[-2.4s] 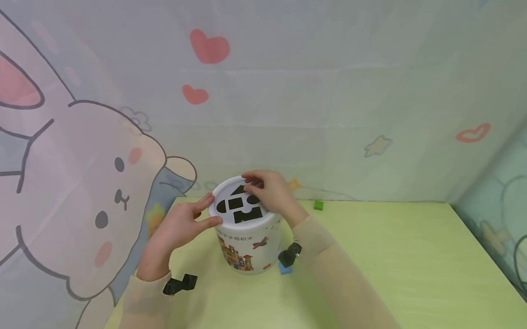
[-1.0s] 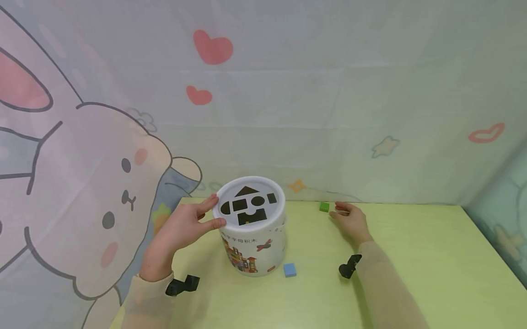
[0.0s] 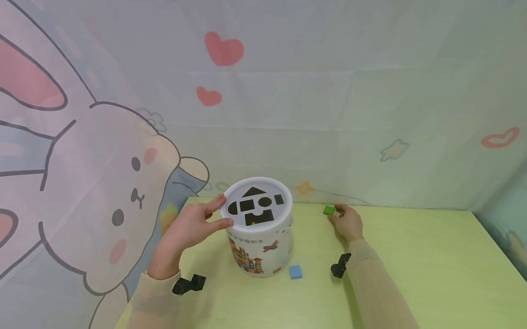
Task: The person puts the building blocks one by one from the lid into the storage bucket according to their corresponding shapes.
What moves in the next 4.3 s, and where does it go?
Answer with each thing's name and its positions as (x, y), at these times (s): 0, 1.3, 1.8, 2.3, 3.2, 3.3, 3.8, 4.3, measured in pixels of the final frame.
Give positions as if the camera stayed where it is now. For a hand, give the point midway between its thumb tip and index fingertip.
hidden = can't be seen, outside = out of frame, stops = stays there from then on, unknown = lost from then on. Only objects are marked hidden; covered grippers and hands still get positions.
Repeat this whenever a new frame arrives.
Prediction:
green cube block: (329, 210) (329, 214) (327, 213) (317, 203) (290, 194) (286, 194) (281, 195) (280, 196)
right hand: (327, 208) (327, 208) (324, 208) (317, 200) (288, 191) (285, 191) (279, 190) (277, 191)

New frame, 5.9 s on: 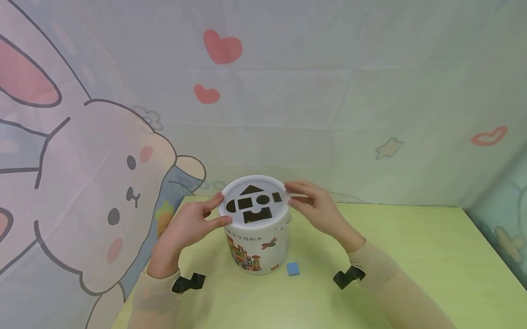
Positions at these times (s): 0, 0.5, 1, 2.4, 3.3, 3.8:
blue square block: (293, 269) (293, 269) (293, 269) (293, 268) (306, 243) (304, 201)
right hand: (283, 192) (296, 215) (293, 250) (291, 261) (303, 237) (302, 197)

